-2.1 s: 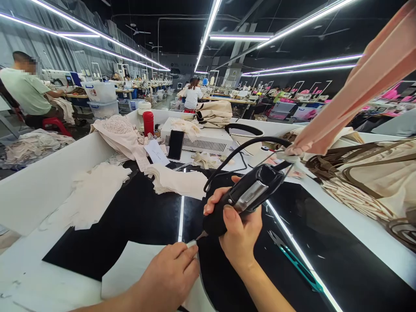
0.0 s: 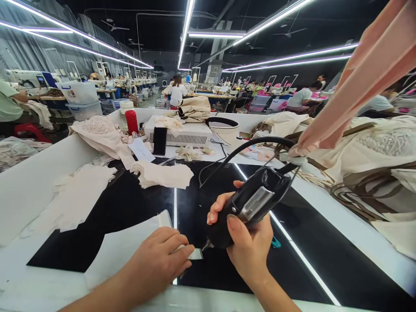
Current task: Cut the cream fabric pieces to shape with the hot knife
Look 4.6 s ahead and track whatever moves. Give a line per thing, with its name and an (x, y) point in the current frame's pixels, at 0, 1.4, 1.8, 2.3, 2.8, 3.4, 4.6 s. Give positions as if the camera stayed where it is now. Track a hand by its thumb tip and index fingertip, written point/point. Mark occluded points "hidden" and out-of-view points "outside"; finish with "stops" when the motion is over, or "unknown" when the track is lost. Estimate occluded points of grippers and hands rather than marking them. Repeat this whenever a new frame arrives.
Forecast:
black electric hot knife: (252, 205) (251, 213) (252, 215) (256, 210) (232, 203) (245, 205) (249, 206)
cream fabric piece: (138, 244) (135, 245) (136, 245) (138, 244) (139, 244) (138, 244) (155, 236)
left hand: (191, 261)/(194, 256) (194, 272)/(195, 259) (189, 270)/(190, 259) (187, 268)/(188, 261) (188, 268)/(190, 261) (187, 268)/(188, 262) (166, 248)/(174, 244)
right hand: (226, 213)/(236, 191) (226, 224)/(236, 200) (226, 225)/(236, 200) (229, 219)/(239, 194) (209, 212)/(219, 190) (221, 212)/(231, 192) (223, 216)/(235, 195)

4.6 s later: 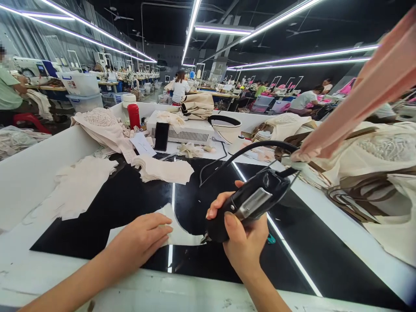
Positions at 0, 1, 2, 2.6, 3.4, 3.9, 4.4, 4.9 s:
black electric hot knife: (249, 203) (220, 181) (213, 188) (210, 193) (216, 195) (230, 199) (250, 217) (231, 185)
cream fabric piece: (155, 229) (158, 235) (156, 240) (156, 243) (152, 251) (152, 241) (153, 242) (156, 246)
left hand: (165, 240)/(173, 237) (171, 244)/(180, 229) (172, 243)/(188, 223) (172, 247)/(194, 222) (158, 238)/(165, 236) (161, 221)/(173, 223) (166, 224)/(171, 227) (167, 226)/(173, 227)
right hand: (223, 211)/(235, 191) (200, 187)/(207, 180) (192, 196)/(198, 191) (188, 203)/(194, 195) (192, 204)/(200, 200) (204, 206)/(214, 192) (226, 225)/(231, 203) (208, 190)/(217, 176)

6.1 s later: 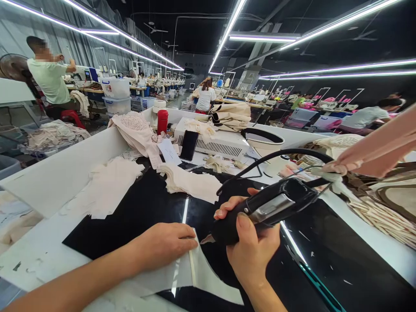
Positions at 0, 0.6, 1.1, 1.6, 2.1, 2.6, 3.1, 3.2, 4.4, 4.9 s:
black electric hot knife: (265, 208) (276, 215) (265, 217) (264, 218) (274, 227) (325, 269) (310, 256) (297, 253) (267, 230) (348, 214)
cream fabric piece: (176, 272) (172, 269) (173, 268) (171, 269) (171, 268) (162, 253) (158, 252) (158, 252) (161, 251) (186, 253)
left hand: (188, 248)/(195, 252) (193, 253)/(196, 253) (192, 259)/(194, 263) (186, 261)/(194, 266) (185, 261)/(194, 265) (199, 279)/(205, 283) (193, 280)/(200, 286) (193, 281)/(199, 286) (193, 279)/(201, 287) (196, 246)/(193, 249)
right hand: (237, 212)/(249, 197) (242, 216)/(257, 202) (232, 219)/(243, 211) (232, 221)/(245, 211) (241, 229)/(255, 215) (274, 265)/(289, 242) (260, 251)/(273, 238) (252, 247)/(263, 238) (233, 232)/(243, 225) (281, 261)/(299, 258)

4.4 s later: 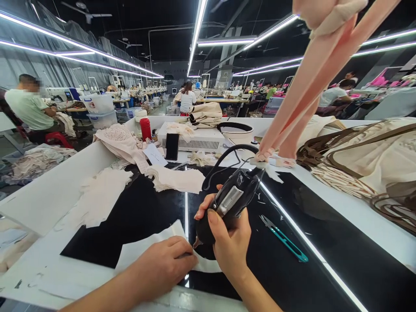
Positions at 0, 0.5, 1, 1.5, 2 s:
black electric hot knife: (228, 201) (283, 177) stops
cream fabric piece: (157, 247) (183, 246) (185, 201) (183, 179) (183, 181)
left hand: (189, 265)/(197, 270) (192, 237)/(189, 240) (179, 179)/(181, 175) (172, 172)/(170, 173) (167, 175)/(167, 172)
right hand: (207, 211)/(215, 204) (251, 228)/(265, 222) (188, 195)/(192, 199) (194, 170)/(195, 170) (196, 175)/(192, 172)

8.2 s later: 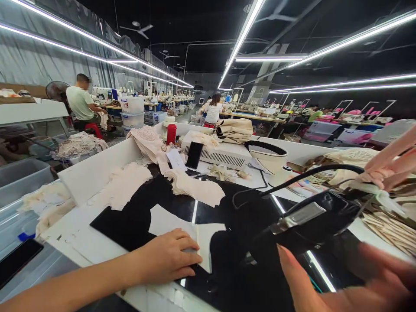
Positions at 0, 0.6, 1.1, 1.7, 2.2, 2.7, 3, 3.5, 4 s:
black electric hot knife: (307, 218) (278, 223) (273, 246) (272, 244) (268, 242) (268, 242) (269, 240) stops
left hand: (197, 281)/(200, 269) (203, 280)/(197, 281) (201, 276)/(201, 281) (202, 279)/(204, 279) stops

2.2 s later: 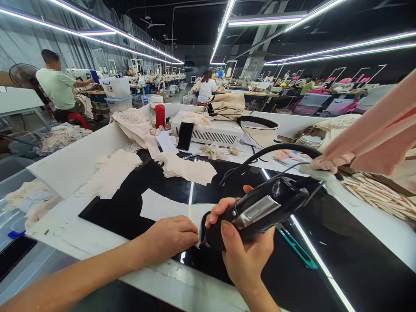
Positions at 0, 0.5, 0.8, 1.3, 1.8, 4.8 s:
black electric hot knife: (255, 211) (256, 211) (257, 209) (257, 204) (257, 206) (285, 194)
cream fabric piece: (178, 211) (177, 212) (177, 212) (176, 212) (177, 211) (182, 232)
left hand: (194, 247)/(197, 250) (191, 248)/(196, 249) (191, 247)/(195, 248) (192, 247)/(196, 247) (193, 247)/(197, 248) (200, 233)/(200, 236)
right hand: (219, 218)/(248, 194) (218, 218)/(247, 194) (219, 217)/(247, 194) (222, 212)/(246, 193) (220, 213)/(243, 194) (250, 197)/(276, 181)

